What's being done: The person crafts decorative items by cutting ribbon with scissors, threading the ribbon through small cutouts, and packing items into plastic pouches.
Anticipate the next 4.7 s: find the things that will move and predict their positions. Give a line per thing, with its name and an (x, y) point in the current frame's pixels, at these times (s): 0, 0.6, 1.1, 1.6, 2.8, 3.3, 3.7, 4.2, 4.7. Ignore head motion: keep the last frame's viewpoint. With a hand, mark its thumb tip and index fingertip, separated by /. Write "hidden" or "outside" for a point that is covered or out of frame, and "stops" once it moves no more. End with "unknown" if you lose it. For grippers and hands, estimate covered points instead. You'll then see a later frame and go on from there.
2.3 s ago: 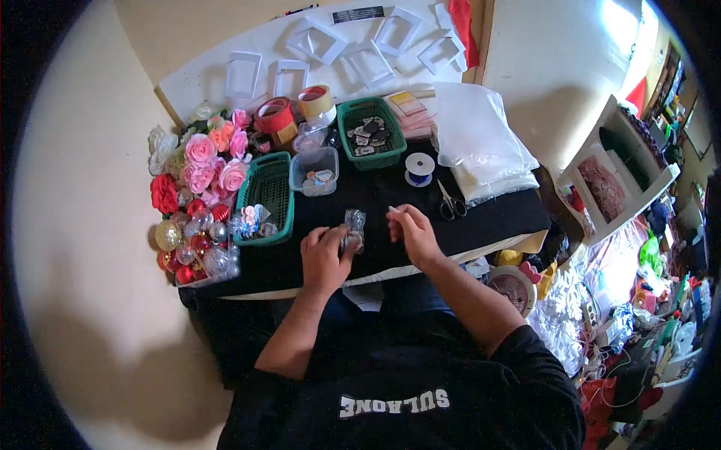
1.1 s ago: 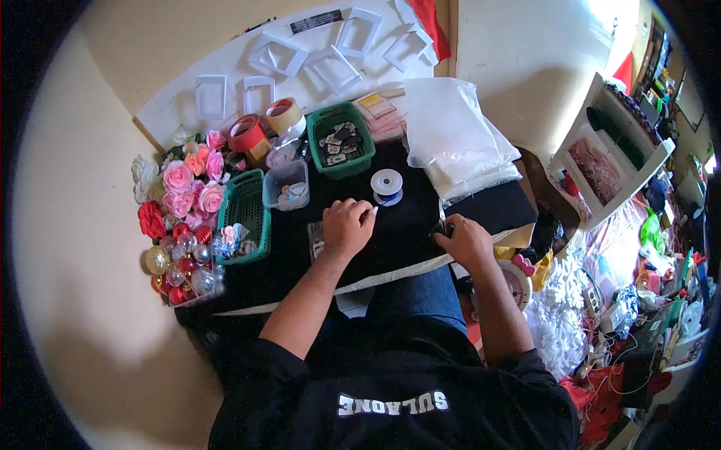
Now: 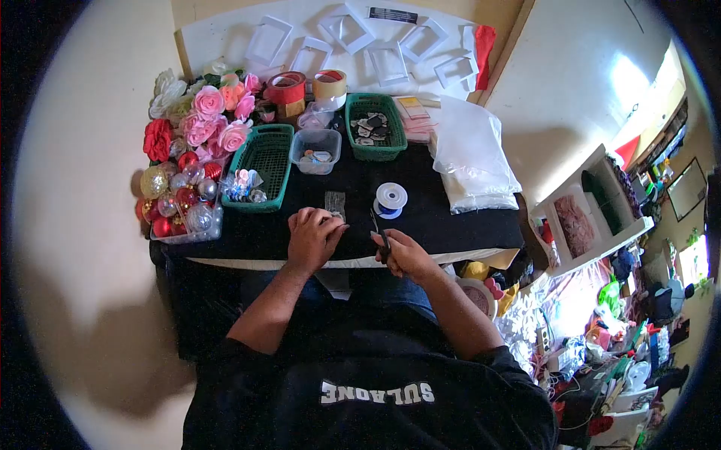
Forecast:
black-handled scissors: (381, 235) (384, 231) (381, 231) (386, 237) (434, 212) stops
spool of blue ribbon: (390, 200) (390, 200) (390, 200) (390, 200) (390, 200) (395, 197) (398, 179) stops
left hand: (342, 229)/(339, 224) (343, 229)/(339, 222) (342, 227)/(339, 221) (340, 224)/(336, 221) (339, 223)/(335, 219) (338, 223)/(333, 219) (337, 226)/(335, 220) (336, 221)/(332, 217) (338, 204)/(331, 189)
right hand: (379, 234)/(375, 238) (384, 227)/(376, 231) (377, 229)/(374, 231) (381, 237)/(382, 232) (433, 217)/(441, 217) (381, 202)/(408, 186) (391, 192)/(401, 174) (356, 201)/(370, 182) (363, 197)/(360, 201)

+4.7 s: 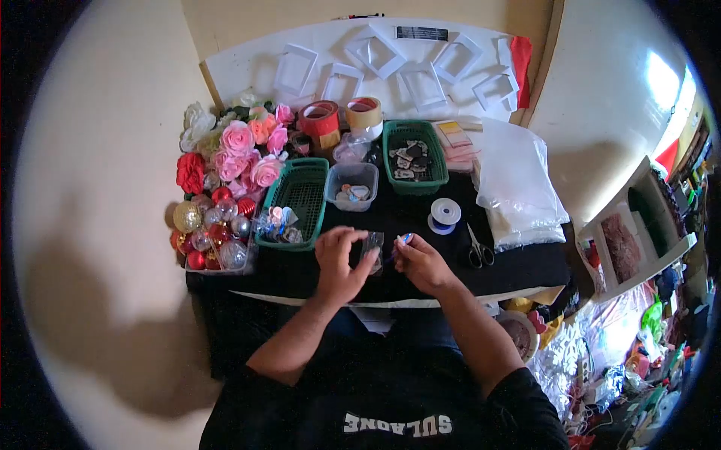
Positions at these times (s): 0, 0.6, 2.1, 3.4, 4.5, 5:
short piece of blue ribbon: (402, 241) (396, 250) (397, 247) (390, 256) (394, 263) (394, 265)
left hand: (371, 250)/(364, 235) (361, 193)/(346, 181) (374, 255)/(374, 245) (376, 262)/(379, 253) (375, 254)/(379, 249) (379, 260)/(382, 252)
right hand: (400, 240)/(397, 244) (402, 238)/(399, 243) (397, 243)/(390, 240) (390, 252)/(390, 249) (391, 253)/(388, 254) (390, 255)/(386, 255)

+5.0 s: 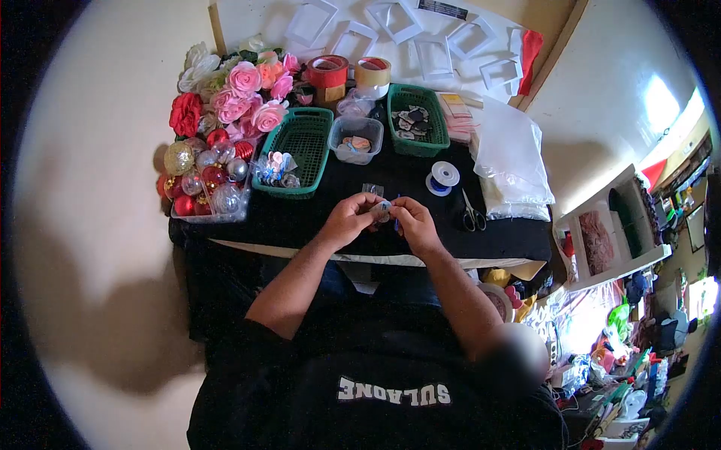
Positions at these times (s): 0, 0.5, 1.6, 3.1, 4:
short piece of blue ribbon: (395, 218) (393, 217) (377, 200) stops
left hand: (383, 211)/(385, 204) (381, 210)/(384, 203) (376, 201)/(374, 194) (378, 205)/(378, 198) (378, 210)/(379, 202)
right hand: (393, 208)/(388, 208) (390, 207)/(386, 205) (379, 224)/(381, 214) (385, 214)/(387, 205) (380, 217)/(386, 207)

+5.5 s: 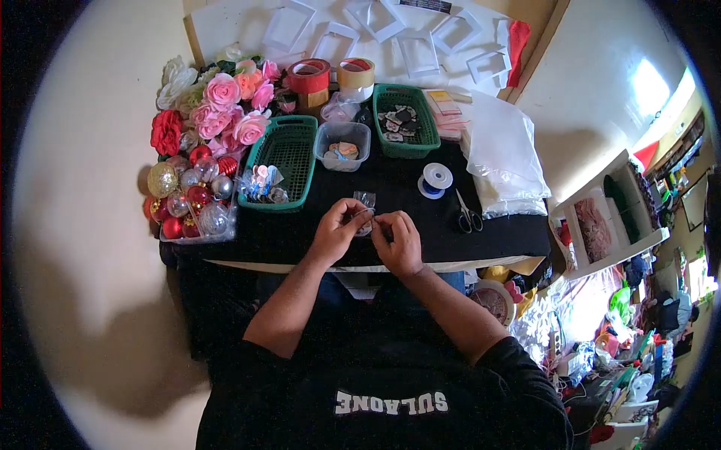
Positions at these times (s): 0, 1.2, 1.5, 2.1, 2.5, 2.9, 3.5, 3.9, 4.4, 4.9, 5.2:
small filled clear plastic pouch: (364, 210) (364, 210) (364, 210) (364, 210) (365, 205) (364, 207) (374, 209) (374, 218) (374, 221) (384, 277) (399, 291)
short piece of blue ribbon: (371, 213) (379, 213) (379, 212) (387, 204) (376, 209) (386, 194) (376, 203) (376, 206) (376, 208) (382, 255) (383, 268)
small light-blue cutout tag: (367, 218) (374, 219) (373, 218) (376, 221) (376, 223) (388, 220) (391, 222) (394, 219) (396, 208) (412, 254) (425, 269)
left hand: (367, 214)/(365, 211) (374, 225)/(377, 212) (374, 222)/(375, 213) (374, 224)/(376, 219) (374, 226)/(374, 221) (358, 215)/(349, 204) (366, 205)/(367, 201) (372, 206)/(371, 210) (367, 206)/(368, 208) (366, 259)/(374, 254) (378, 275)/(389, 265)
right hand: (375, 229)/(379, 221) (380, 222)/(386, 218) (377, 223)/(384, 217) (381, 219)/(386, 214) (382, 219)/(382, 211) (389, 208)/(389, 206) (386, 209)/(390, 206) (383, 213)/(389, 207) (384, 208)/(382, 208) (397, 260)/(389, 254) (409, 276)/(401, 268)

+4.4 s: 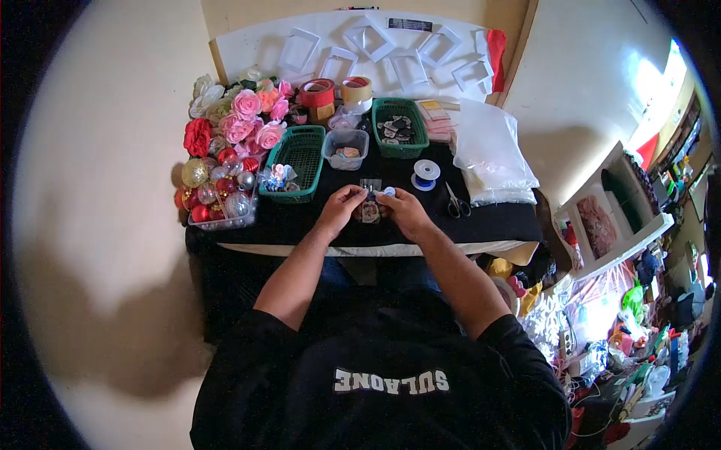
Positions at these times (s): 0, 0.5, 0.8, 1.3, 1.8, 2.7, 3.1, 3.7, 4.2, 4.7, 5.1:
small filled clear plastic pouch: (370, 202) (370, 226) (379, 231) (385, 249) (383, 258) (371, 273) (371, 272) (369, 276) (362, 280) (319, 186) (292, 176)
short piece of blue ribbon: (372, 193) (369, 214) (368, 220) (372, 236) (378, 246) (374, 258) (374, 258) (379, 257) (372, 264) (312, 176) (281, 173)
small light-blue cutout tag: (389, 193) (393, 211) (401, 217) (413, 236) (412, 241) (413, 251) (412, 248) (401, 251) (386, 274) (323, 170) (291, 165)
left hand: (364, 192)/(365, 195) (356, 217)/(364, 215) (363, 224)/(373, 220) (367, 242)/(372, 227) (366, 251)/(371, 240) (356, 264)/(370, 253) (358, 268)/(366, 263) (369, 262)/(370, 259) (366, 271)/(358, 266) (313, 183)/(303, 165) (292, 173)/(283, 164)
right hand: (378, 193)/(378, 194) (380, 217)/(375, 215) (388, 226)/(383, 222) (395, 248)/(392, 238) (394, 257)/(389, 251) (382, 269)/(384, 261) (385, 265)/(385, 254) (388, 265)/(383, 255) (384, 259)/(381, 259) (393, 188)/(396, 192) (388, 207)/(395, 211)

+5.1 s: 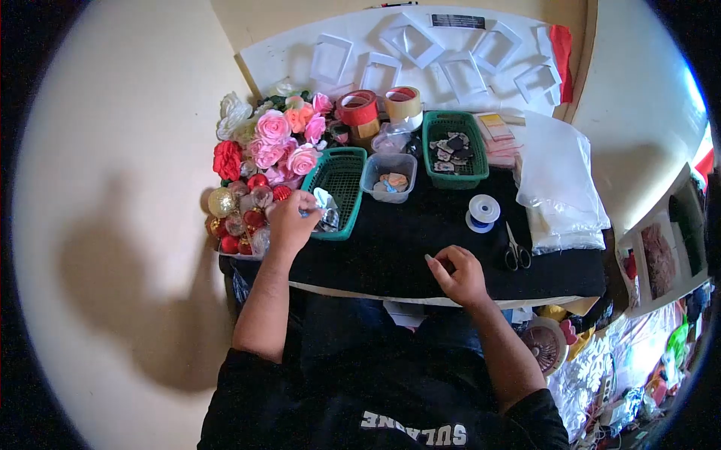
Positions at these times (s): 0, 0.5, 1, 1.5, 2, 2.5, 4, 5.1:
left hand: (322, 211)/(312, 201) (317, 221)/(309, 206) (356, 190)/(345, 180) (436, 246)/(431, 235) (440, 176)/(431, 173) (452, 161)/(441, 153) (421, 246)/(421, 226) (420, 243)/(418, 229)
right hand: (430, 262)/(439, 265) (431, 260)/(441, 265) (435, 257)/(442, 263) (442, 251)/(454, 265) (444, 252)/(453, 267) (443, 251)/(453, 267) (439, 250)/(448, 258) (536, 223)/(550, 217)

